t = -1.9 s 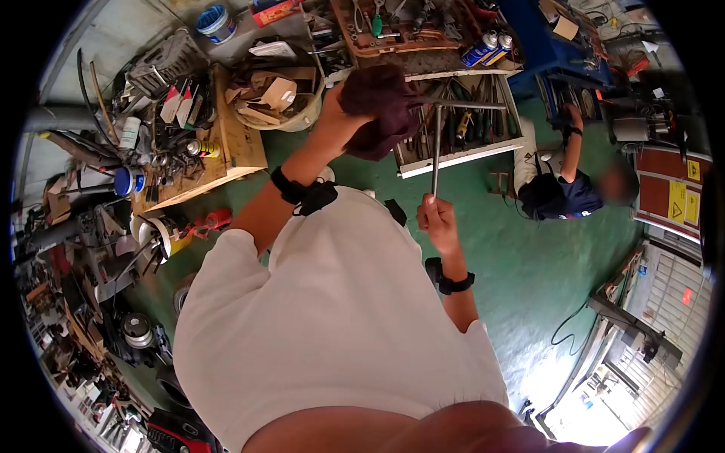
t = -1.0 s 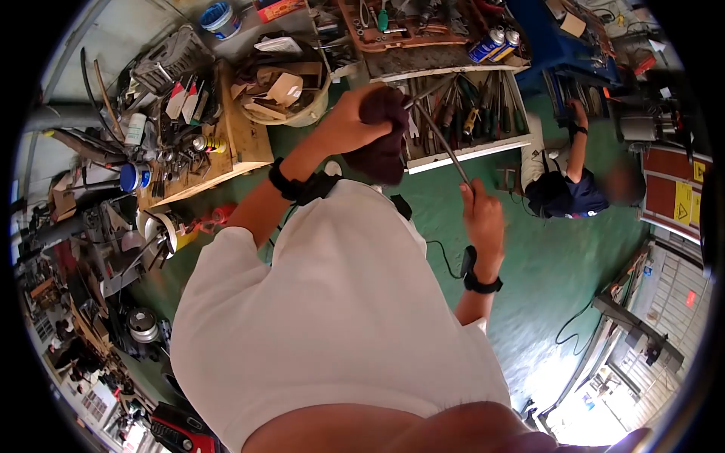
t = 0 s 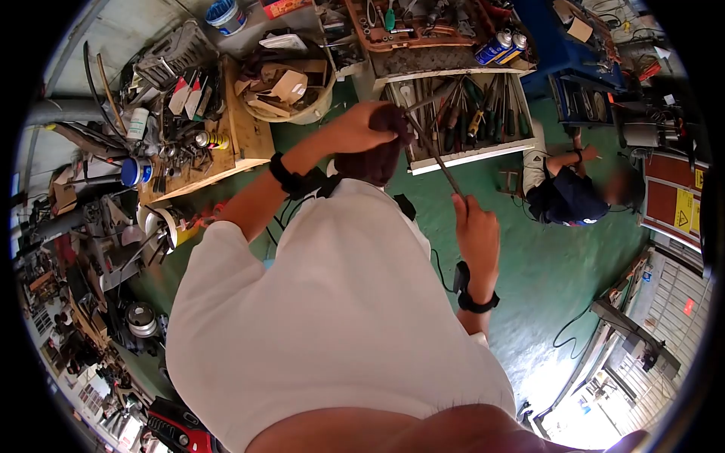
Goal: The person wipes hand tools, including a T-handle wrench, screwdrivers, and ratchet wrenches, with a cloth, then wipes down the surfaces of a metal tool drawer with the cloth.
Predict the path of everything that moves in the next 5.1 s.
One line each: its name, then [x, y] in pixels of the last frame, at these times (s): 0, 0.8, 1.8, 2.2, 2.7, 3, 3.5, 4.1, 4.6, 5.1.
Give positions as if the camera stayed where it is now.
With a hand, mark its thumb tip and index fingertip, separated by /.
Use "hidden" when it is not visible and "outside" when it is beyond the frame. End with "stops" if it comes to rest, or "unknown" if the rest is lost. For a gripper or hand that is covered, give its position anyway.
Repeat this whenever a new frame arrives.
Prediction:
dark maroon cloth: [374, 149] [361, 153] [398, 123] [442, 129] [447, 154] [455, 151] [432, 158] [476, 111] [428, 117] [446, 119]
metal T-handle wrench: [431, 147] [422, 153] [473, 115] [449, 123] [441, 172] [434, 173] [445, 153] [470, 119] [474, 112] [463, 123]
left hand: [394, 136]/[401, 112] [388, 144]/[389, 132] [394, 112]/[388, 99] [434, 111]/[444, 102] [459, 125]/[461, 128] [481, 140]/[478, 132] [472, 137]/[450, 99] [413, 149]/[403, 148] [412, 136]/[409, 134] [405, 149]/[389, 157]
right hand: [454, 198]/[463, 212] [450, 199]/[468, 207] [452, 156]/[455, 176] [433, 166]/[439, 183] [429, 201]/[436, 189] [436, 172]/[473, 142] [439, 142]/[450, 123] [475, 110]/[479, 96] [434, 117]/[447, 93] [455, 123]/[451, 117]

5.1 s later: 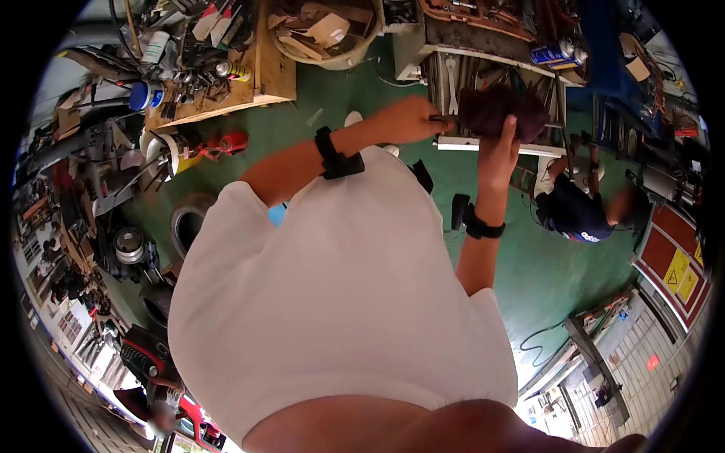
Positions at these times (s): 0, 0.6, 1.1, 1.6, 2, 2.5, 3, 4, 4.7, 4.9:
dark maroon cloth: [500, 111] [481, 98] [447, 93] [434, 129] [463, 159] [387, 153] [303, 124] [321, 153] [319, 167] [345, 160]
metal T-handle wrench: [515, 121] [486, 106] [455, 100] [456, 113] [503, 145] [377, 121] [303, 99] [297, 109] [241, 90] [259, 81]
left hand: [451, 128]/[430, 130] [433, 119]/[413, 124] [409, 124]/[404, 122] [422, 165]/[415, 166] [436, 184]/[433, 149] [368, 126]/[358, 99] [303, 108]/[289, 97] [283, 72]/[275, 73] [214, 56]/[214, 66] [241, 73]/[238, 77]
right hand: [509, 119]/[504, 110] [496, 105]/[495, 102] [465, 100]/[458, 104] [447, 133]/[448, 119] [474, 165]/[483, 151] [390, 174]/[400, 159] [305, 133]/[320, 113] [322, 170]/[329, 158] [326, 171]/[342, 159] [352, 156]/[366, 152]

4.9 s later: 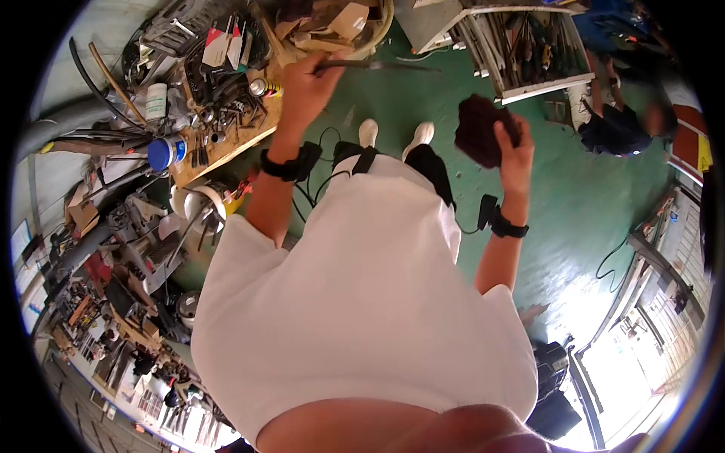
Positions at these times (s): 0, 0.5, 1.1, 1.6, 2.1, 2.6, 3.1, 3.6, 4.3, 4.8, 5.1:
dark maroon cloth: [483, 130] [501, 86] [549, 98] [535, 87] [541, 96] [549, 100] [559, 77] [568, 48] [558, 47] [576, 60] [591, 74]
metal T-handle wrench: [368, 66] [495, 103] [546, 99] [541, 78] [545, 67] [578, 78] [602, 88] [614, 66] [619, 61] [627, 106] [609, 123]
left hand: [343, 59]/[334, 67] [492, 115]/[469, 108] [545, 100]/[535, 90] [555, 74]/[551, 59] [559, 55]/[562, 33] [582, 53]/[576, 30] [557, 98]/[566, 76] [560, 60]/[574, 33] [553, 52]/[555, 45] [568, 70]/[574, 67] [566, 69]/[559, 69]
right hand: [492, 124]/[498, 118] [494, 107]/[508, 77] [544, 110]/[550, 89] [533, 92]/[537, 81] [538, 97]/[541, 91] [555, 95]/[551, 96] [562, 75]/[557, 75] [578, 46]/[571, 45] [570, 46]/[572, 48] [572, 52]/[583, 57] [585, 72]/[592, 71]

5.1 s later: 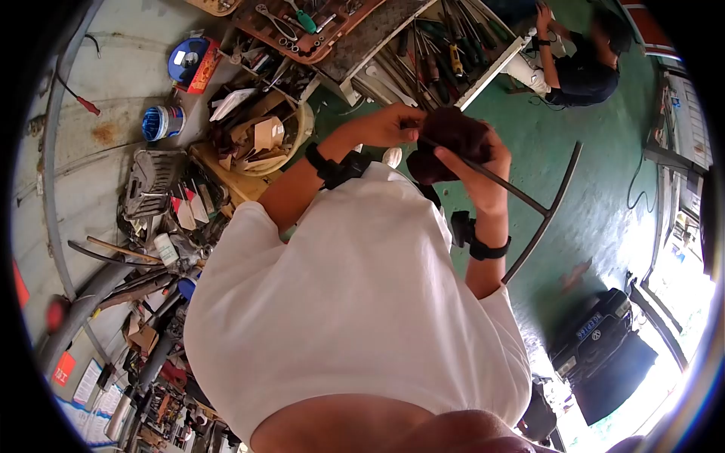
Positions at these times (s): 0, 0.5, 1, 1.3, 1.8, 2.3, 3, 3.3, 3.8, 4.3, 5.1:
dark maroon cloth: [449, 142] [461, 163] [464, 178] [471, 175] [448, 196] [430, 194] [432, 196] [442, 190] [453, 174] [455, 166] [407, 175]
metal T-handle wrench: [498, 181] [496, 169] [486, 176] [471, 181] [442, 183] [421, 179] [423, 196] [428, 192] [442, 175] [449, 178] [392, 193]
left hand: [426, 141]/[426, 136] [421, 141]/[406, 142] [430, 162]/[414, 161] [426, 167]/[407, 169] [412, 173]/[400, 167] [397, 182]/[393, 181] [397, 185]/[396, 181] [394, 183]/[390, 185] [401, 170]/[394, 182] [404, 186]/[403, 181] [348, 188]/[351, 186]
right hand: [436, 151]/[453, 130] [466, 171]/[469, 143] [470, 205]/[473, 170] [491, 185]/[488, 175] [472, 194]/[461, 187] [442, 187]/[437, 180] [449, 193]/[441, 190] [449, 192]/[446, 188] [468, 185]/[467, 174] [477, 178]/[480, 175] [427, 189]/[440, 187]

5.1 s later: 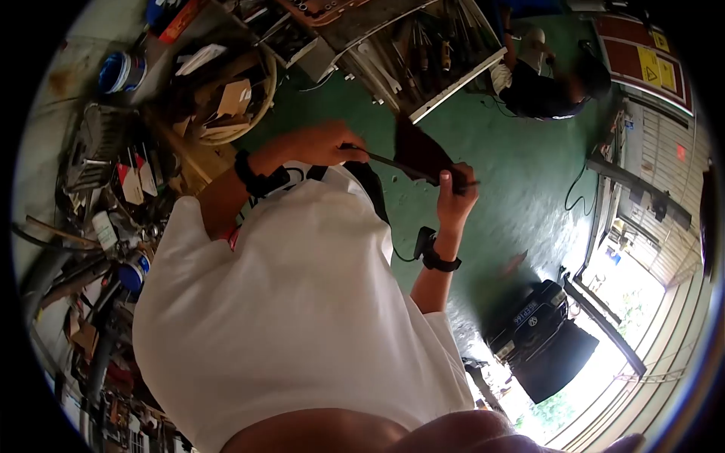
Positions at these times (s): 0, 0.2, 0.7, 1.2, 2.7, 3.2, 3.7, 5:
dark maroon cloth: [421, 153] [402, 179] [436, 170] [454, 168] [338, 171] [400, 155] [404, 113] [397, 113]
metal T-handle wrench: [408, 169] [403, 167] [424, 152] [440, 154] [324, 192] [373, 160] [381, 134] [369, 133]
left hand: [365, 158]/[362, 156] [348, 159]/[344, 165] [384, 156]/[372, 161] [401, 174]/[388, 182] [304, 228]/[303, 234] [352, 191]/[347, 200] [355, 167]/[350, 178] [351, 172]/[344, 177]
right hand: [442, 169]/[452, 168] [426, 169]/[434, 162] [469, 132]/[444, 141] [473, 149]/[453, 146] [361, 172]/[353, 165] [417, 141]/[407, 135] [415, 134]/[408, 127] [419, 116]/[419, 112]

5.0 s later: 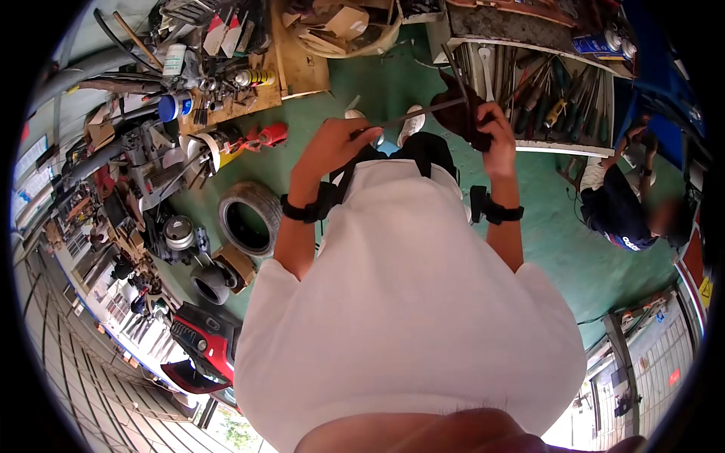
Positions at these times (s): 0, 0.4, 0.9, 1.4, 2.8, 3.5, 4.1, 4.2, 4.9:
dark maroon cloth: [461, 113] [493, 147] [475, 156] [479, 143] [433, 129] [480, 152] [483, 145] [479, 144] [499, 132]
metal T-handle wrench: [421, 111] [469, 128] [462, 135] [437, 129] [520, 94] [537, 92] [532, 83] [530, 82] hidden
left hand: [378, 133]/[372, 134] [408, 126]/[400, 125] [421, 126]/[406, 121] [391, 110]/[382, 103] [496, 95]/[475, 105] [521, 122]/[514, 125] [517, 104]/[510, 103] [515, 99]/[509, 98] [506, 121]/[500, 125]
right hand: [480, 130]/[482, 126] [512, 163]/[517, 129] [499, 149]/[510, 133] [505, 156]/[505, 143] [442, 114]/[444, 111] [493, 145]/[490, 144] [502, 127]/[501, 129] [505, 120]/[504, 124] [531, 111]/[529, 115]

